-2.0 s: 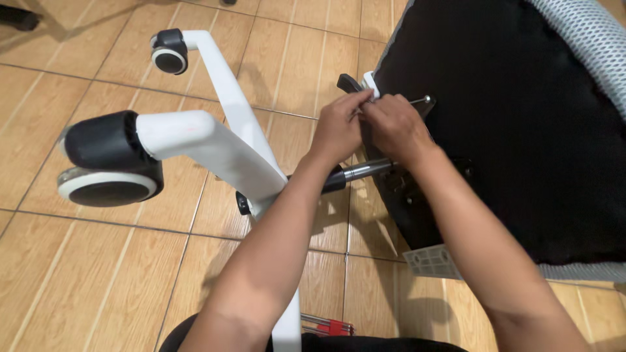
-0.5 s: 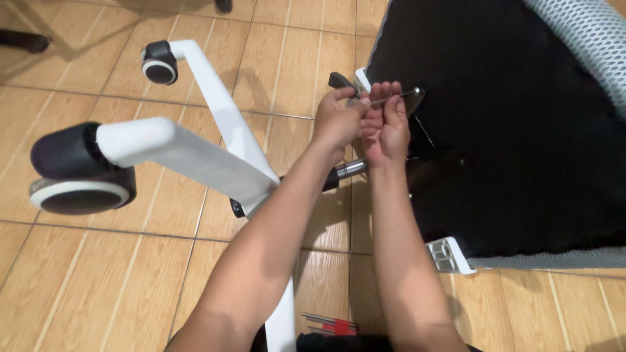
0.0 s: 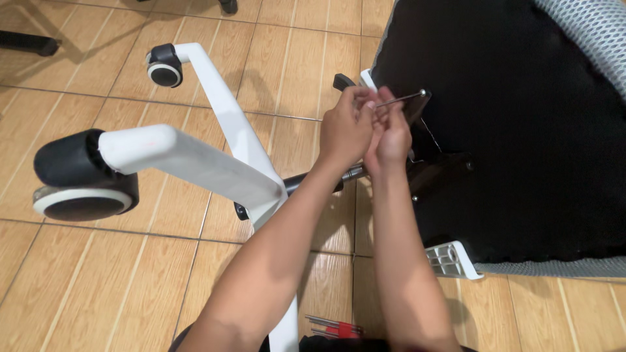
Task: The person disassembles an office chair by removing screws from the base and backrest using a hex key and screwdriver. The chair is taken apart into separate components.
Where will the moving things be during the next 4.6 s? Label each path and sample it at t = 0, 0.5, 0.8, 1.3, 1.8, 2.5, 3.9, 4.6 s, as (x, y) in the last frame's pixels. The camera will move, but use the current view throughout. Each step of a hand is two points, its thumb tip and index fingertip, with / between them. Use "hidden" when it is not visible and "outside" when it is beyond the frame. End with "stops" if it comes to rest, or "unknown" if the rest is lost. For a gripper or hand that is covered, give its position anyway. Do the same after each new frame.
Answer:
long silver hex key: (395, 101) (376, 99) (382, 103) (394, 96) (393, 102) (389, 100) (383, 95) (373, 106)
silver seat plate screw: (423, 93) (424, 90) (424, 89) (423, 88) (423, 90) (418, 89) (411, 85) (429, 92)
left hand: (372, 100)/(369, 89) (363, 89)/(368, 100) (384, 115)/(380, 101) (373, 108)/(380, 90) (370, 91)/(357, 81) (361, 85)/(350, 70) (360, 97)/(363, 102) (363, 107)/(360, 107)
right hand: (399, 102)/(381, 88) (384, 101)/(374, 94) (392, 101)/(381, 98) (391, 117)/(385, 108) (407, 98)/(390, 95) (403, 91)/(390, 90) (382, 167)/(381, 160) (386, 113)/(383, 103)

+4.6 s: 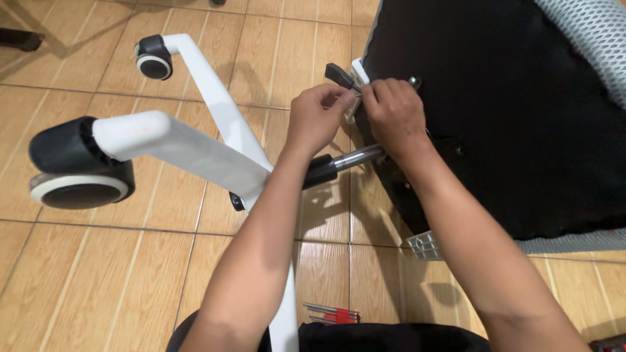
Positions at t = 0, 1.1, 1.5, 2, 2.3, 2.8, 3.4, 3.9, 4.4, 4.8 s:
grey mesh office chair with white base: (416, 142) (416, 142) (416, 142) (416, 154) (430, 172) (462, 197) (433, 209) (460, 172) (447, 134) (465, 120)
long silver hex key: (358, 98) (360, 96) (369, 94) (380, 90) (383, 101) hidden hidden hidden hidden hidden
left hand: (348, 100)/(346, 99) (350, 117)/(353, 96) (347, 106)/(348, 92) (360, 106)/(362, 92) (357, 92)/(355, 84) (343, 95)/(332, 93) (137, 167)/(146, 150) (299, 119)/(288, 117) (302, 126)/(293, 128) (362, 197)/(358, 196)
right hand: (371, 104)/(367, 95) (383, 101)/(380, 101) (380, 144)/(385, 120) (294, 322)/(279, 296) (278, 335)/(275, 297) (285, 331)/(298, 298) outside/(286, 305) (359, 336)/(351, 283) (442, 297)/(430, 251) (579, 232)/(566, 202)

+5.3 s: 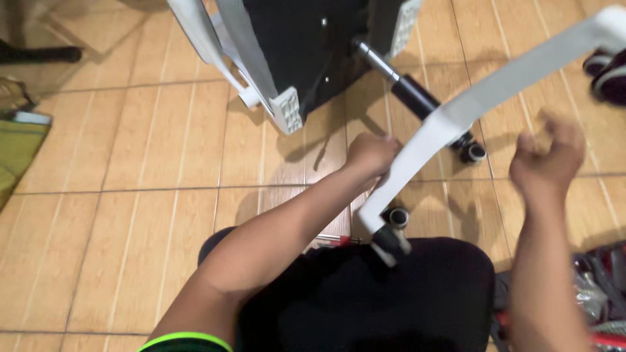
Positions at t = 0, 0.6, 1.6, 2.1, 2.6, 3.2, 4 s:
grey mesh office chair with white base: (359, 45) (365, 69) (336, 108) (345, 102) (363, 124) (359, 119) (337, 83)
long silver hex key: hidden (377, 272) hidden hidden (456, 288) (448, 267) (250, 206)
hex key set in red holder: (340, 241) (340, 241) (340, 241) (315, 253) (299, 236) (294, 223) (289, 225)
left hand: (393, 139)/(394, 155) (367, 299)/(368, 294) (307, 185)/(300, 176) (302, 252)/(299, 240) (285, 227)/(287, 225) (290, 224)/(291, 210) (256, 176)/(259, 173)
right hand: (534, 135)/(547, 122) (384, 282)/(369, 268) (404, 254)/(412, 256) (398, 245)/(410, 247) (412, 254)/(428, 254) (404, 240)/(423, 239) (276, 208)/(282, 201)

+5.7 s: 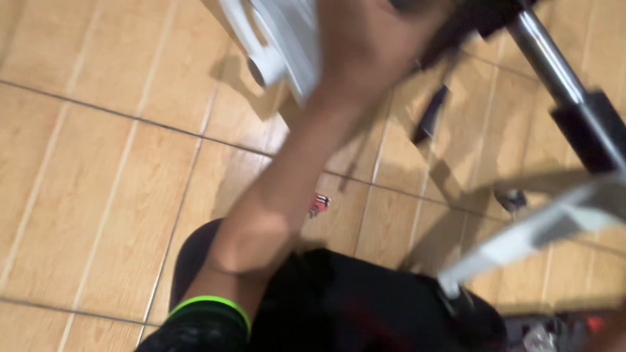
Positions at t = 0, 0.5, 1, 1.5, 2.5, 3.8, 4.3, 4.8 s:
grey mesh office chair with white base: (499, 20) (478, 76) (512, 97) (535, 92) stops
long silver hex key: hidden hidden hidden (600, 164) (586, 130) (623, 152) (594, 139) (584, 150)
left hand: (472, 7)/outside (433, 160)/(371, 99) (451, 217)/(393, 163) (538, 319)/(580, 332) (560, 120)/(566, 113) (593, 119)/(581, 118) (606, 122)/(589, 121) (596, 128)/(578, 121)
right hand: (519, 191)/(530, 200) outside outside (602, 197)/(591, 177) (612, 140)/(621, 126) outside outside/(562, 193) (614, 166)/(597, 173)

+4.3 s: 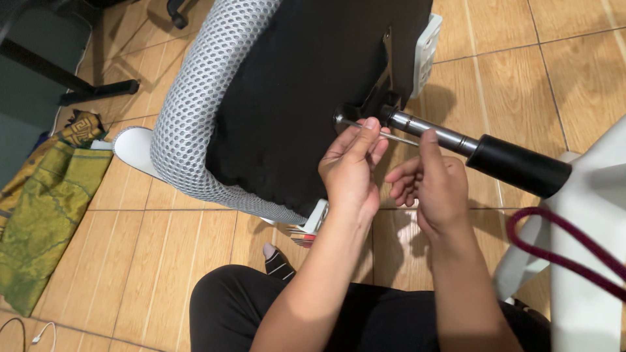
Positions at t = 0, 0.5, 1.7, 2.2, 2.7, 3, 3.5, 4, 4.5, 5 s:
left hand: (371, 124)/(370, 125) (373, 129)/(371, 127) (371, 121)/(371, 116) (371, 122)/(371, 113) (375, 125)/(377, 113) (375, 122)/(378, 119) (373, 124)/(372, 116) (374, 123)/(378, 117) (377, 125)/(377, 120) (382, 122)/(382, 114)
right hand: (435, 134)/(397, 176) (422, 143)/(396, 155) (420, 141)/(399, 156) (407, 157)/(412, 144) (407, 160)/(401, 160) (415, 144)/(425, 115) (417, 138)/(404, 152) (423, 146)/(421, 137) (432, 139)/(412, 166) (415, 143)/(415, 141)

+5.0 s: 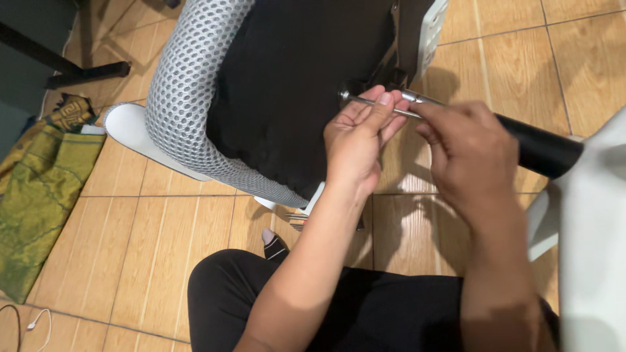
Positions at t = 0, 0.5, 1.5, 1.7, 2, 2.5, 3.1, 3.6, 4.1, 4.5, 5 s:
left hand: (384, 99)/(384, 92) (383, 103)/(388, 95) (379, 99)/(380, 90) (379, 100)/(378, 89) (378, 103)/(376, 89) (375, 93)/(378, 84) (383, 96)/(386, 83) (376, 95)/(378, 89) (374, 92)/(380, 89) (371, 95)/(375, 86) (368, 91)/(375, 86)
right hand: (420, 119)/(420, 119) (420, 127)/(423, 113) (412, 116)/(410, 122) (411, 125)/(413, 119) (423, 114)/(409, 143) (402, 122)/(407, 114) (431, 101)/(410, 133) (416, 119)/(403, 130) (413, 119)/(414, 110) (423, 114)/(414, 141) (420, 124)/(416, 117)

